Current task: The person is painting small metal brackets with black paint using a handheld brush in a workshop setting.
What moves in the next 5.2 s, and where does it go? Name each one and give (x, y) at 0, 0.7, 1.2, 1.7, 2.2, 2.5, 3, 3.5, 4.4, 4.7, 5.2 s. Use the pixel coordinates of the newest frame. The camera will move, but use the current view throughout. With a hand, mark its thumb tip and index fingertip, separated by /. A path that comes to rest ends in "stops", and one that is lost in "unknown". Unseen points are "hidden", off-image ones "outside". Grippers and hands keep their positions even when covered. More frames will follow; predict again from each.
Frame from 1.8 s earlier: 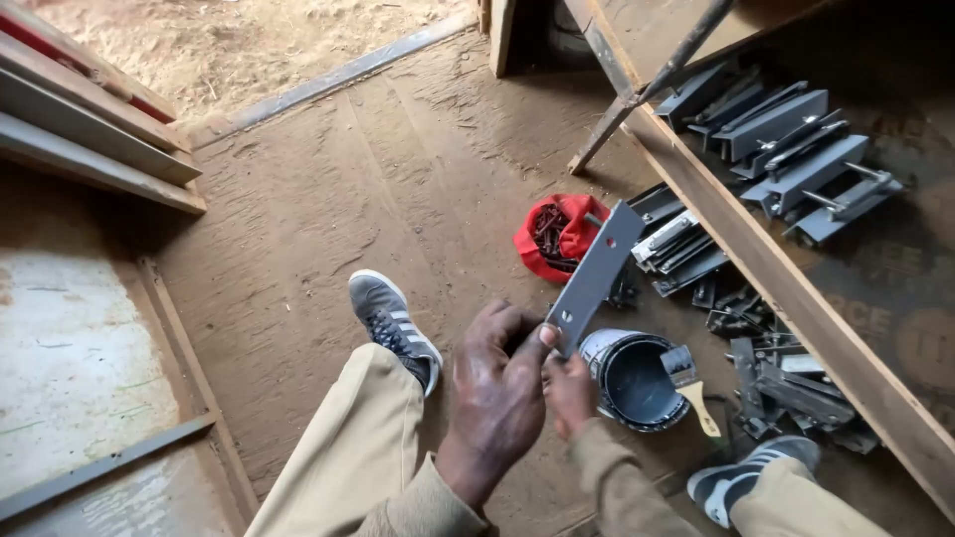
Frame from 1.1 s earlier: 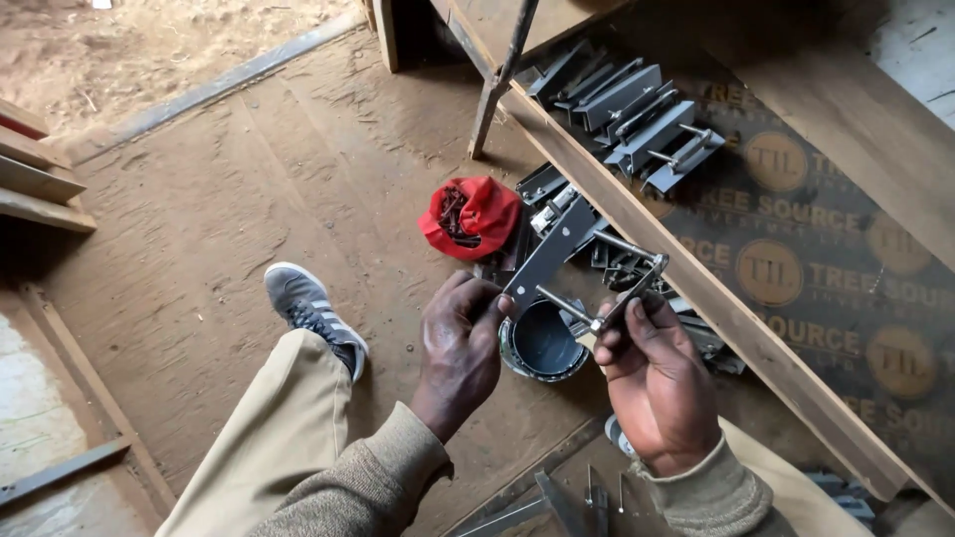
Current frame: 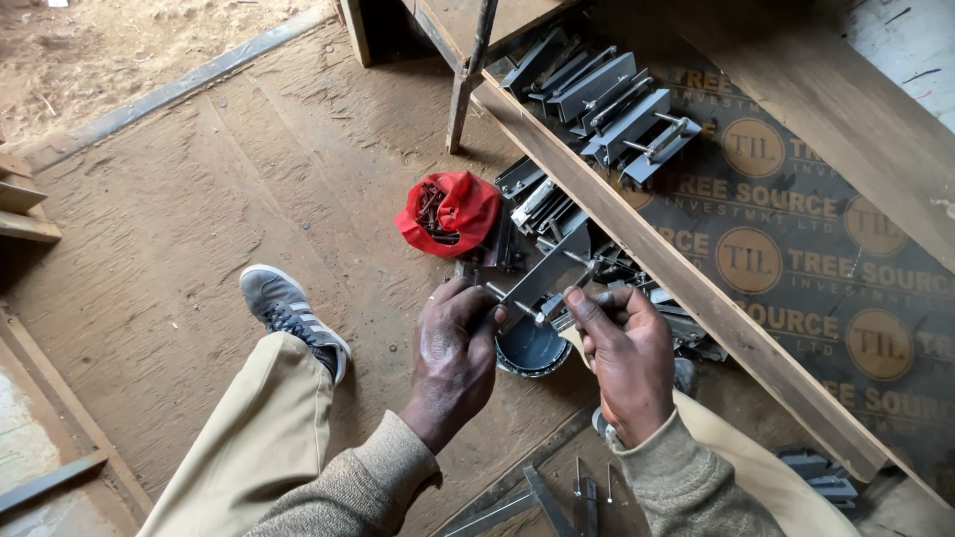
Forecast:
grey metal angle bracket: (543, 274) (538, 301) (556, 348) (549, 343) (550, 346) (550, 349) (554, 326) (592, 264) (556, 284) (556, 292) (563, 307)
metal plate with two bolts: (569, 292) (570, 293) (568, 370) (561, 365) (563, 368) (559, 373) (559, 347) (600, 282) hidden hidden hidden
left hand: (505, 303)/(504, 316) (513, 324)/(508, 342) (510, 371)/(540, 362) (499, 366)/(522, 364) (493, 375)/(532, 359) (500, 373)/(531, 361) (502, 374)/(511, 367) (535, 333)/(515, 345) (533, 312)/(552, 296) (540, 306)/(550, 297) (550, 308)/(561, 309)
right hand: (572, 289)/(592, 306) (619, 277)/(617, 267) (566, 321)/(585, 324) (563, 318)/(576, 317) (559, 333)/(587, 332) (561, 340)/(588, 338) (587, 311)/(602, 311) (604, 274)/(597, 276) (542, 308)/(561, 313) (548, 313)/(571, 313) (566, 319)/(584, 316)

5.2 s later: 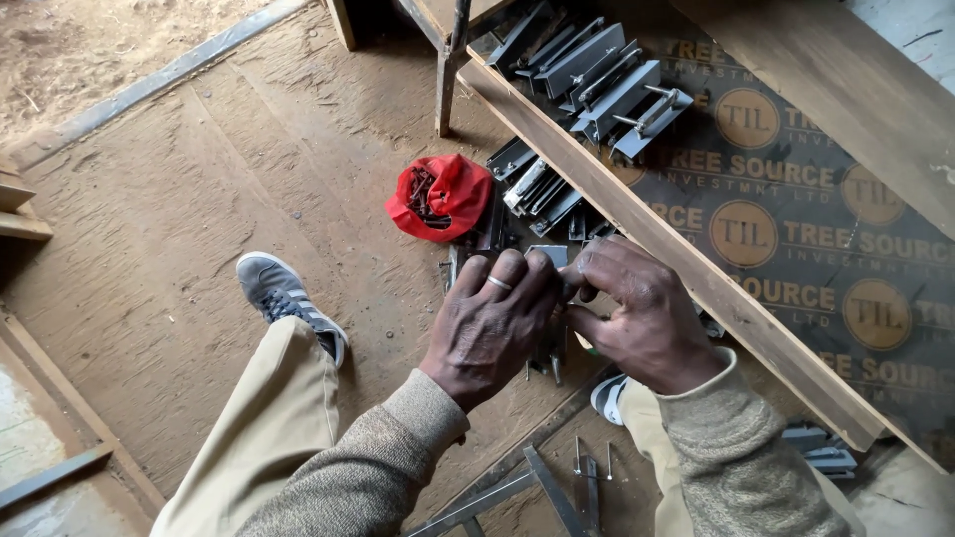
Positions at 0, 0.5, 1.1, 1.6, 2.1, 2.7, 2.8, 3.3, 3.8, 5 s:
grey metal angle bracket: (548, 283) (542, 293) (519, 278) (491, 301) (475, 304) (461, 317) stops
paintbrush with green-tipped handle: (579, 334) (579, 334) (579, 334) (567, 311) (590, 308) (574, 307) (564, 312) (534, 330) (532, 327) (541, 321)
left hand: (535, 285)/(546, 286) (533, 297)/(533, 284) (510, 282)/(505, 272) (488, 300)/(483, 297) (463, 289)/(452, 287) (444, 307)/(430, 306) (446, 307)/(429, 309) stops
right hand: (553, 296)/(569, 292) (560, 302)/(569, 270) (589, 315)/(596, 302) (564, 344)/(592, 326) (598, 319)/(605, 316) (595, 304)/(582, 302) (584, 312)/(572, 307) (544, 333)/(542, 327) (543, 334)/(538, 326) (556, 319)/(548, 317)

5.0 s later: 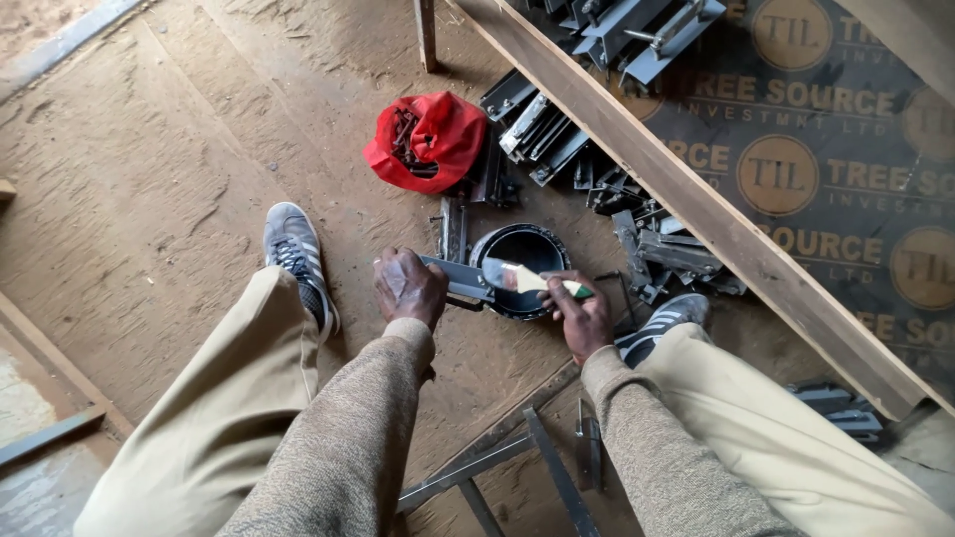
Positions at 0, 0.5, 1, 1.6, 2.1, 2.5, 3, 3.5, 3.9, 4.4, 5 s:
grey metal angle bracket: (455, 280) (455, 279) (451, 279) (452, 281) (450, 298) (447, 297) (433, 305) (409, 287) (419, 307) (412, 337) (501, 326)
paintbrush with green-tipped handle: (531, 280) (528, 278) (532, 272) (558, 271) (554, 272) (554, 272) (548, 283) (552, 272) (591, 302) (618, 256) (636, 246)
left hand: (432, 270)/(416, 274) (432, 270)/(415, 275) (427, 272)/(413, 281) (428, 279)/(421, 273) (433, 313)/(432, 311) (426, 314)/(427, 313) (432, 320)/(436, 325) (392, 298)/(391, 299) (394, 320)/(402, 305) (396, 326)/(387, 335) (509, 328)/(475, 319)
right hand: (553, 277)/(544, 274) (547, 279)/(543, 275) (550, 268)/(544, 268) (576, 266)/(569, 268) (565, 261)/(560, 269) (580, 252)/(566, 264) (562, 254)/(554, 271) (580, 248)/(565, 259) (631, 275)/(611, 288) (663, 228)/(636, 240) (687, 226)/(660, 236)

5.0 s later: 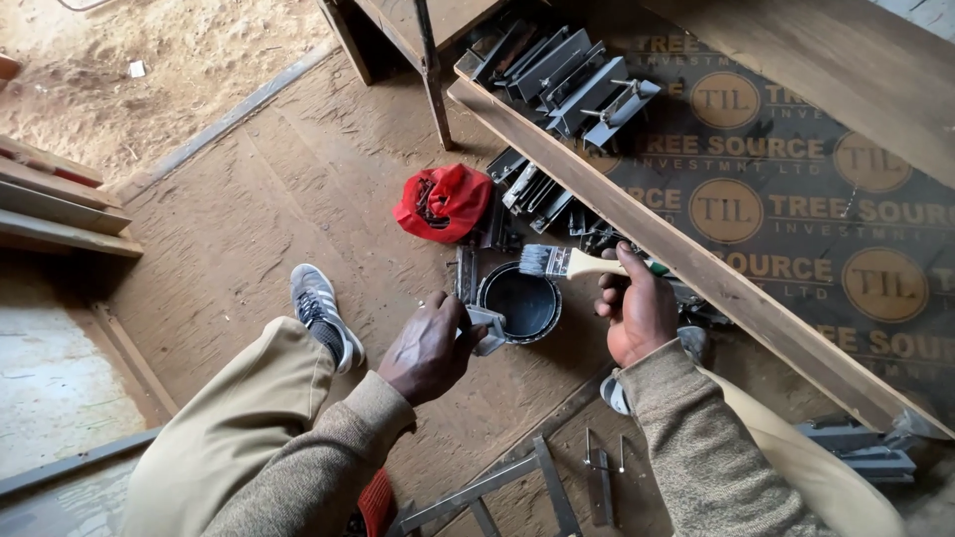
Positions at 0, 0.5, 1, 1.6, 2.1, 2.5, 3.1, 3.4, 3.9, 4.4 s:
grey metal angle bracket: (480, 328) (461, 291) (443, 222) (436, 250) (435, 235) (434, 236) (440, 238) (436, 236) (438, 236) (448, 248)
paintbrush with green-tipped handle: (585, 264) (607, 258) (566, 240) (542, 289) (537, 275) (562, 262) (535, 280) (560, 265) (555, 244) (538, 241)
left hand: (486, 329)/(461, 324) (428, 263)/(440, 280) (405, 216)/(408, 220) (393, 230)/(404, 234) (388, 223)/(398, 227) (387, 223)/(397, 227) (394, 227)/(402, 231) (389, 226)/(398, 228) (391, 223)/(399, 230) (401, 229)/(410, 233)
right hand: (619, 245)/(605, 256) (661, 234)/(634, 251) (611, 237)/(591, 241) (574, 260)/(565, 272) (581, 245)/(571, 263) (601, 238)/(583, 255) (570, 250)/(554, 268) (593, 246)/(579, 262) (587, 237)/(571, 248) (574, 233)/(560, 238)

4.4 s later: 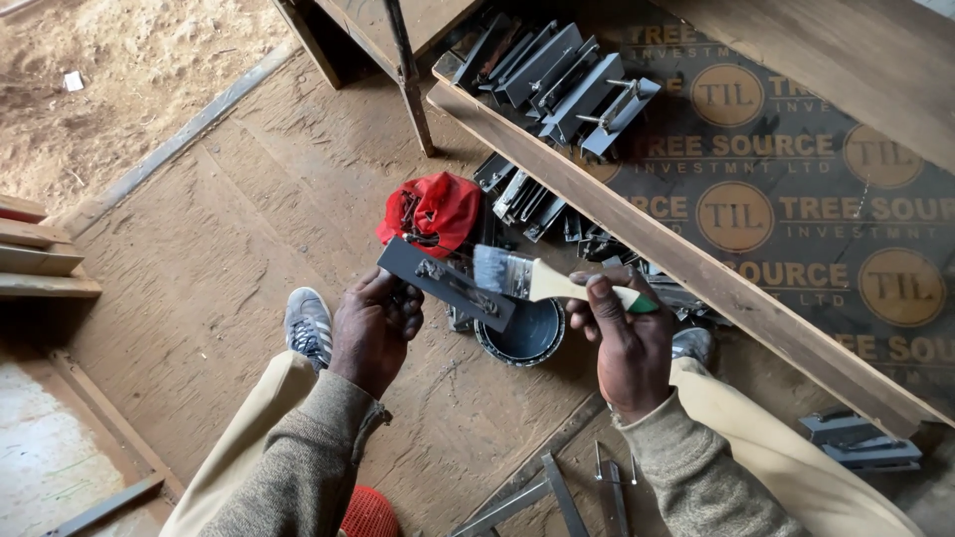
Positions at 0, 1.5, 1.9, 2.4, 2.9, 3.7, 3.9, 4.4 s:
grey metal angle bracket: (446, 285) (425, 268) (415, 265) (417, 263) (432, 262) (445, 271) (449, 267) (478, 270)
metal plate with two bolts: hidden (434, 245) (422, 241) (430, 239) (437, 239) (450, 241) (459, 238) (484, 267)
paintbrush with green-tipped handle: (552, 283) (512, 317) (543, 322) (548, 292) (512, 314) (572, 282) (560, 284) (738, 224)
left hand: (393, 267)/(403, 271) (373, 263)/(382, 267) (362, 261)/(373, 268) (366, 255)/(377, 261) (379, 254)/(389, 262) (400, 258)/(408, 267) (413, 254)/(421, 263) (456, 256)/(467, 260)
right hand: (594, 275)/(575, 278) (527, 341)/(522, 334) (541, 326)/(542, 332) (577, 275)/(571, 288) (532, 311)/(528, 314) (609, 257)/(596, 276) (597, 258)/(586, 273) (818, 221)/(783, 227)

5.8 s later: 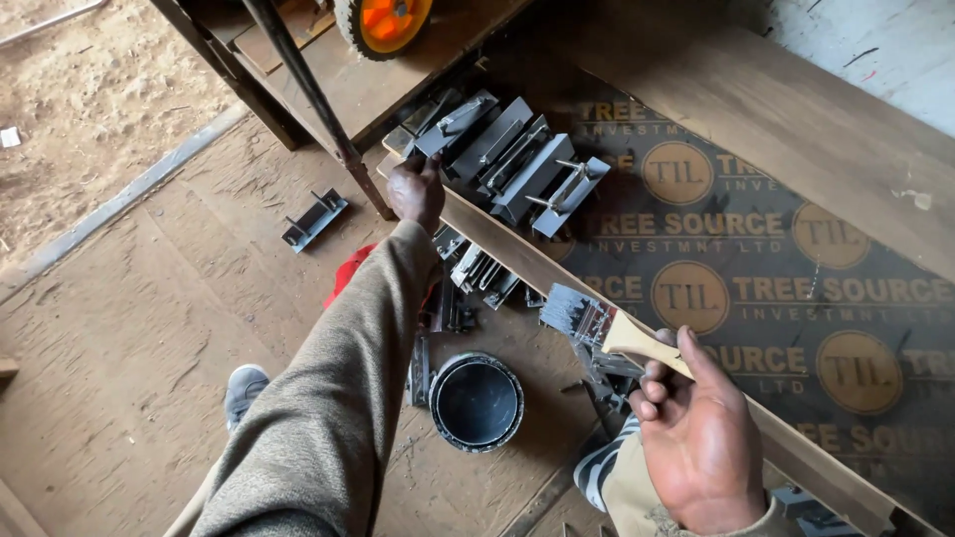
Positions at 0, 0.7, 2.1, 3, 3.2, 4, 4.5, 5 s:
paintbrush with green-tipped handle: (630, 337) (597, 333) hidden (480, 380) (490, 373) (431, 378) (416, 380) (400, 385)
grey metal angle bracket with bolts: (315, 221) (315, 221) (328, 240) (379, 437) (396, 385) (328, 387) (273, 394) (250, 381)
left hand: (438, 153)/(430, 158) (424, 209)/(430, 222) (340, 269)/(338, 261) (384, 430)/(401, 447) (396, 393)/(413, 408) (363, 387)/(364, 418) (312, 394)/(312, 420) (265, 364)/(298, 392)
right hand: (690, 333)/(665, 337) (658, 328)/(638, 334) unknown

